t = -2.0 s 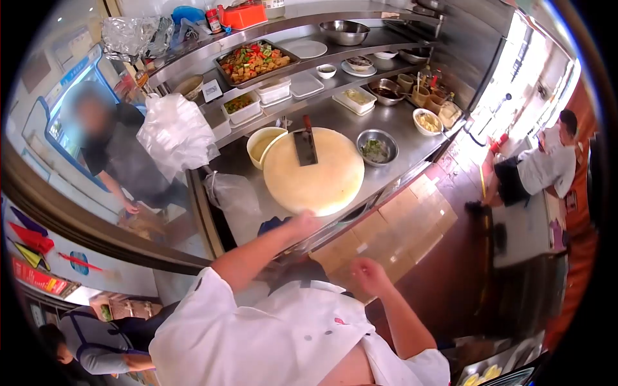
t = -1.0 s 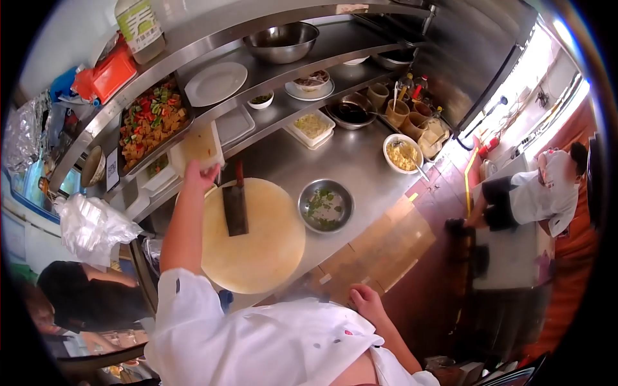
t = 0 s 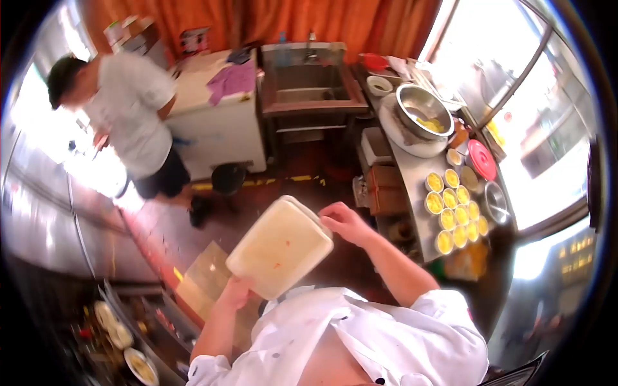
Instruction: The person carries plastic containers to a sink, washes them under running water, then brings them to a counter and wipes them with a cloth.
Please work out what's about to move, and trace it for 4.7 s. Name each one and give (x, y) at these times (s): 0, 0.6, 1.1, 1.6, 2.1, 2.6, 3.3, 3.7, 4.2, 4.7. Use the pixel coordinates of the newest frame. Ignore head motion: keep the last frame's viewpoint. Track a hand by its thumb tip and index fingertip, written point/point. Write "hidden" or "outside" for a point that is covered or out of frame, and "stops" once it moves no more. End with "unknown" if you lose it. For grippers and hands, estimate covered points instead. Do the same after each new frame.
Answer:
yellowish plastic container: (279, 248) (293, 109) (296, 83) (317, 102) (317, 102) (317, 102) (317, 102) (317, 102) (314, 102) (308, 100)
clear whitish plastic container: (294, 236) (355, 103) (381, 51) (380, 57) stops
left hand: (253, 280)/(257, 269) (270, 111)/(275, 109) (287, 76)/(290, 78) (298, 82)/(294, 81) (319, 62)/(316, 59) (307, 69)/(316, 73) (319, 83)/(316, 84) (311, 86)/(311, 91) (304, 110)/(303, 115) (301, 98)/(299, 101)
right hand: (323, 219)/(321, 216) (376, 113)/(378, 115) (386, 58)/(387, 60) (385, 67)/(383, 69) (334, 82)/(334, 84) (307, 69)/(306, 70) (321, 74)/(317, 81) (310, 77)/(307, 81) (327, 86)/(331, 87) (323, 94)/(323, 94)

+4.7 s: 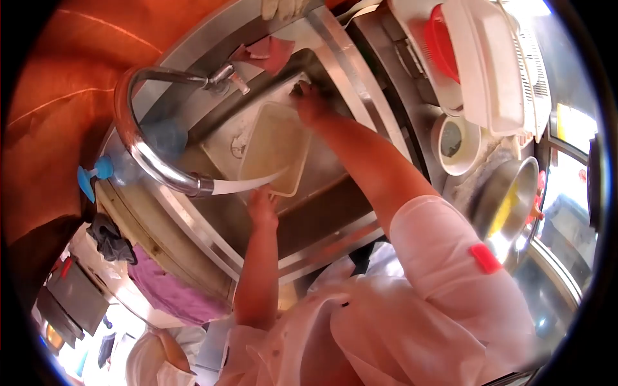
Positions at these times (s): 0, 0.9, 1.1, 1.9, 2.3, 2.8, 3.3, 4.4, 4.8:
yellowish plastic container: (275, 150) (271, 166) (270, 160) (275, 162) (270, 162) (275, 160) (274, 157) (268, 156) (281, 160)
dark scouring pad: (299, 91) (253, 211) (275, 185) (277, 189) (277, 191) (265, 206) (308, 169) (298, 185) (278, 203)
left hand: (269, 191)/(266, 187) (241, 188)/(233, 179) (241, 183)/(229, 173) (247, 178)/(237, 173) (239, 182)/(234, 175) (246, 177)/(238, 172) (241, 188)/(230, 170) (265, 188)/(270, 185) (259, 188)/(258, 180)
right hand: (295, 104)/(293, 96) (261, 219)/(248, 205) (284, 200)/(274, 187) (294, 208)/(288, 193) (293, 207)/(281, 194) (278, 226)/(266, 210) (325, 177)/(311, 174) (311, 194)/(301, 191) (291, 213)/(281, 209)

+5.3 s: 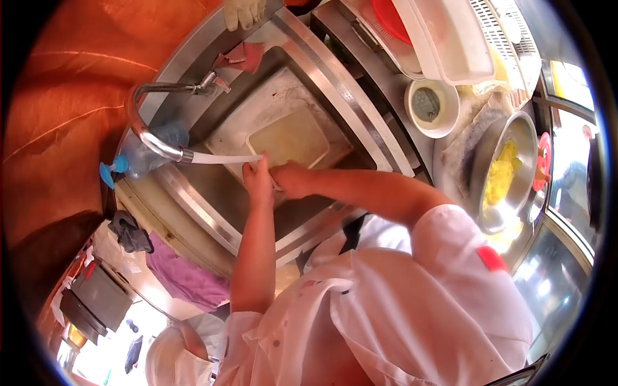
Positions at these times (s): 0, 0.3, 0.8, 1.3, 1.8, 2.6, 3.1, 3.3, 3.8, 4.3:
yellowish plastic container: (287, 143) (282, 149) (269, 151) (268, 156) (268, 156) (273, 161) (268, 153) (276, 153) (270, 167) (287, 203)
dark scouring pad: (274, 179) (275, 176) (268, 135) (272, 142) (268, 148) (269, 140) (257, 182) (241, 168) (290, 170) (314, 160)
left hand: (261, 154)/(254, 156) (252, 159)/(248, 159) (241, 174)/(246, 167) (243, 176)/(242, 169) (245, 177)/(241, 172) (254, 183)/(248, 176) (247, 172)/(242, 170) (248, 172)/(245, 168) (260, 183)/(241, 177) (290, 237)/(272, 220)
right hand: (281, 193)/(269, 180) (270, 168)/(263, 162) (267, 153)/(264, 126) (270, 142)/(268, 140) (268, 153)/(264, 145) (268, 142)/(266, 140) (254, 186)/(252, 181) (242, 170)/(237, 167) (295, 165)/(291, 162) (318, 159)/(319, 155)

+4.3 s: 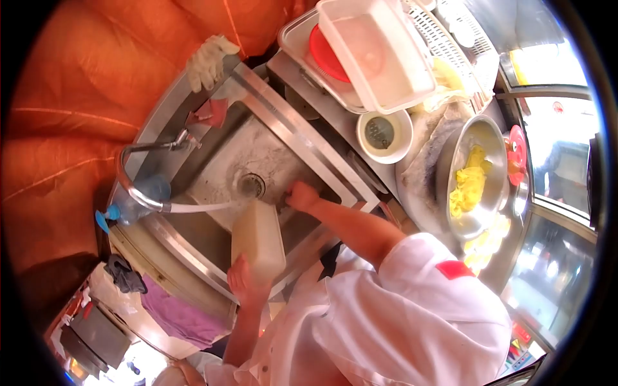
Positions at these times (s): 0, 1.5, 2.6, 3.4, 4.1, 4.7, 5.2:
yellowish plastic container: (258, 241) (254, 216) (350, 42) stops
clear whitish plastic container: (376, 52) (435, 19) (251, 192) (230, 204) (244, 192) (251, 185) (248, 188)
dark scouring pad: (285, 201) hidden hidden (268, 202) (255, 197) (243, 232) (245, 213)
left hand: (267, 271)/(247, 257) (215, 272)/(207, 250) (218, 202)/(224, 199) (235, 234)/(230, 224) (233, 217)/(217, 211) (224, 205)/(216, 200) (220, 201)/(213, 199)
right hand: (289, 199)/(289, 195) (435, 95)/(438, 92) (296, 209)/(289, 206) (273, 206)/(267, 196) (258, 205)/(260, 191) (248, 242)/(235, 233) (251, 230)/(244, 220)

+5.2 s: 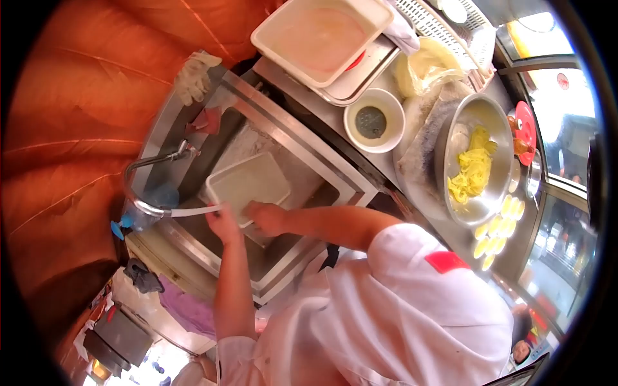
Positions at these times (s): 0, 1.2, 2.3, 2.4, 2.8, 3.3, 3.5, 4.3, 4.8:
clear whitish plastic container: (248, 188) (230, 190) (237, 193) (237, 192) (235, 198) (240, 204) (238, 192) (238, 194) (247, 198)
dark scouring pad: (248, 211) (253, 221) (268, 210) (266, 207) (261, 194) (269, 198) (271, 196) (276, 187) (280, 182)
left hand: (223, 202)/(217, 200) (235, 221)/(233, 214) (226, 218)/(231, 214) (234, 223)/(233, 217) (215, 219)/(222, 218) (214, 220)/(223, 218) (219, 230)/(219, 219) (234, 223)/(231, 218) (234, 212)/(232, 211)
right hand: (255, 227)/(248, 218) (260, 223)/(257, 220) (279, 212)/(274, 212) (271, 225)/(266, 225) (270, 197)/(260, 197) (279, 204)/(272, 201) (278, 213)/(273, 210) (267, 226)/(263, 221) (294, 195)/(290, 190)

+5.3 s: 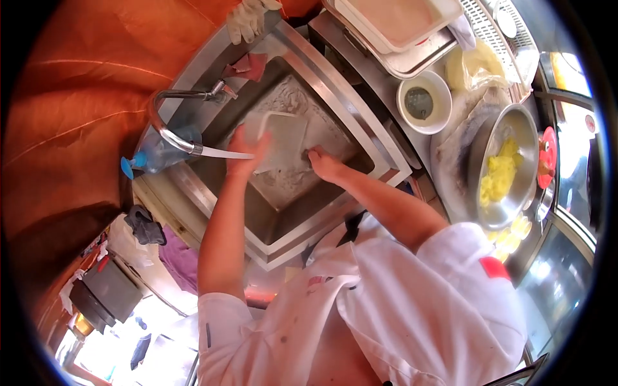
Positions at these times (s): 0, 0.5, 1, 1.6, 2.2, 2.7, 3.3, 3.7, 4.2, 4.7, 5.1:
clear whitish plastic container: (277, 141) (283, 141) (274, 155) (276, 152) (275, 139) (256, 158) (252, 152) (266, 171) (280, 183) (267, 185) (255, 169)
dark scouring pad: (308, 156) (292, 161) (277, 166) (253, 167) (284, 154) (312, 143) (275, 146) (260, 154) (255, 138) (285, 144) (273, 150)
left hand: (270, 135)/(249, 126) (247, 160)/(248, 158) (253, 169)/(245, 169) (251, 169)/(246, 169) (280, 153)/(252, 141) (259, 187)/(255, 159) (254, 151)/(240, 150) (257, 165)/(246, 160) (263, 170)/(257, 168) (236, 185)/(234, 176) (227, 177)/(223, 163)
right hand: (307, 151)/(308, 151) (257, 164)/(246, 154) (279, 170)/(274, 166) (257, 176)/(254, 171) (271, 174)/(268, 166) (311, 138)/(313, 131) (275, 153)/(270, 145) (264, 163)/(261, 155) (253, 145)/(253, 141) (276, 147)/(273, 148) (284, 162)/(273, 144)

